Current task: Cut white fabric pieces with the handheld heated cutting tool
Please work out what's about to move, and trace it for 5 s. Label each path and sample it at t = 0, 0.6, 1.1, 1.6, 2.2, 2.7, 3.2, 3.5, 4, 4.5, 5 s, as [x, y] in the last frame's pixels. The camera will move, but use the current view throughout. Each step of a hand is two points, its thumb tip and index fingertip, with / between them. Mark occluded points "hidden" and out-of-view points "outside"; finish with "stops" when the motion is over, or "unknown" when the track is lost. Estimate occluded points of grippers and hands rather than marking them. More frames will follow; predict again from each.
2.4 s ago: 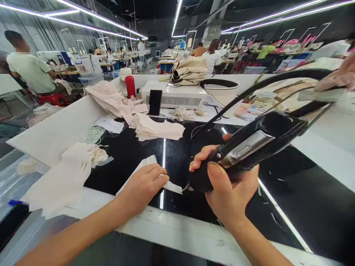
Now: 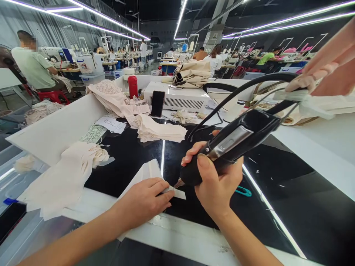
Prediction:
black handheld heated cutting tool: [231, 144] [244, 149] [236, 154] [244, 153] [243, 155] [248, 156] [253, 144] [243, 148] [231, 145] [219, 144] [231, 143]
white fabric piece: [149, 182] [149, 183] [146, 183] [146, 183] [146, 183] [146, 184] [152, 204] [163, 212] [161, 210] [159, 211] [161, 208]
left hand: [171, 200]/[173, 193] [168, 199]/[173, 193] [167, 197]/[174, 192] [167, 198]/[175, 191] [167, 197]/[175, 191] [166, 196]/[173, 190] [156, 192]/[162, 194] [165, 185]/[169, 185] [167, 193]/[171, 184] [168, 194]/[170, 186] [168, 195]/[168, 188]
right hand: [196, 150]/[209, 148] [206, 154]/[218, 150] [201, 161]/[212, 153] [206, 160]/[218, 149] [204, 160]/[217, 150] [210, 160]/[221, 152] [216, 146]/[228, 146] [206, 152]/[223, 149] [197, 148]/[214, 146] [187, 150]/[201, 146] [197, 147]/[211, 145]

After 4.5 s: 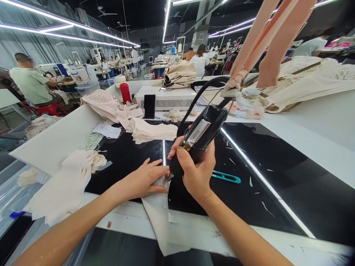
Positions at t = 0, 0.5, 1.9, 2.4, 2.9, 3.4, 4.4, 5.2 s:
black handheld heated cutting tool: [199, 137] [208, 135] [204, 145] [217, 137] [216, 144] [228, 150] [188, 125] [193, 129]
white fabric piece: [159, 209] [161, 206] [157, 207] [150, 200] [153, 189] [148, 194] [147, 199] [147, 198]
left hand: [166, 192]/[167, 184] [166, 192]/[165, 185] [163, 195]/[165, 181] [150, 188]/[161, 189] [156, 169]/[165, 170] [158, 173]/[161, 174] [158, 175]/[163, 176] [158, 175]/[162, 176]
right hand: [173, 146]/[185, 142] [181, 142]/[193, 140] [177, 153]/[188, 147] [185, 147]/[195, 143] [187, 151]/[197, 135] [194, 158]/[207, 143] [166, 132]/[177, 129] [169, 135]/[179, 134]

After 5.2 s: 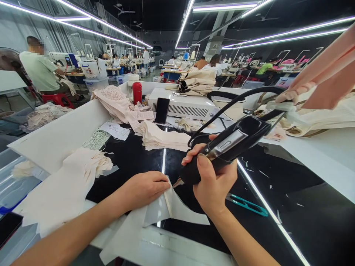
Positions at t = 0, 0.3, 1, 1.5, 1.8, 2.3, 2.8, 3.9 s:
black handheld heated cutting tool: [226, 148] [230, 146] [227, 151] [222, 152] [230, 155] [256, 163] [269, 180] [248, 163]
white fabric piece: [151, 213] [151, 210] [151, 213] [149, 212] [149, 212] [148, 210] [152, 201] [153, 201]
left hand: [166, 188]/[169, 190] [166, 188]/[168, 188] [168, 196]/[169, 199] [166, 198]/[170, 199] [165, 200]/[171, 200] [167, 199]/[172, 199] [179, 211]/[179, 212] [175, 211]/[181, 210]
right hand: [194, 150]/[204, 150] [199, 150]/[209, 145] [197, 156]/[209, 153] [192, 156]/[205, 156] [200, 160]/[214, 156] [222, 168]/[233, 166] [235, 186]/[250, 181] [215, 172]/[224, 166]

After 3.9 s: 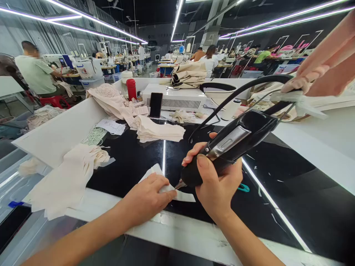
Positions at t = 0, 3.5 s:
black handheld heated cutting tool: [230, 145] [226, 131]
white fabric piece: [151, 188] [164, 129]
left hand: [169, 194]/[175, 193] [117, 130]/[114, 127]

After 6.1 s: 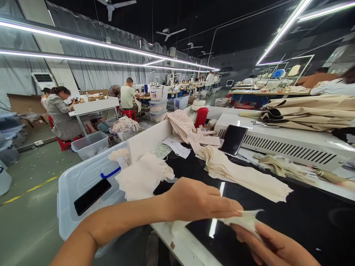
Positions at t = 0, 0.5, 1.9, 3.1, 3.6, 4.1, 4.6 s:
white fabric piece: [230, 221] [223, 228] [218, 229] [223, 233] [219, 229] stops
left hand: [236, 217]/[238, 216] outside/[236, 254] outside outside outside outside outside

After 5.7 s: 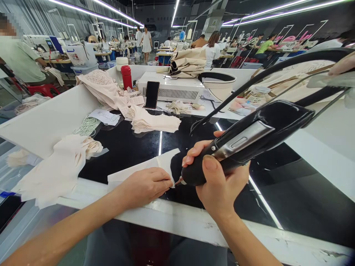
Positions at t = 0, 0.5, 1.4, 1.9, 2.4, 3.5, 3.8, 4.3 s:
black handheld heated cutting tool: [245, 142] [244, 142] [277, 129] [248, 127] [245, 126] [243, 131] [244, 134] [247, 134]
white fabric piece: [147, 166] [147, 166] [153, 180] [142, 184] [142, 185] [142, 185] [145, 186] [147, 188]
left hand: [169, 186]/[172, 187] [169, 186]/[172, 187] [161, 195]/[162, 194] [179, 177]/[181, 173] [177, 176]/[180, 174] [177, 176]/[181, 174] [174, 177]/[177, 174] [169, 177]/[170, 180]
right hand: [202, 152]/[212, 144] [203, 152]/[213, 144] [227, 134]/[237, 132] [211, 131]/[224, 131] [209, 132]/[220, 132] [207, 137]/[219, 134] [208, 138]/[221, 135] [210, 137]/[222, 137]

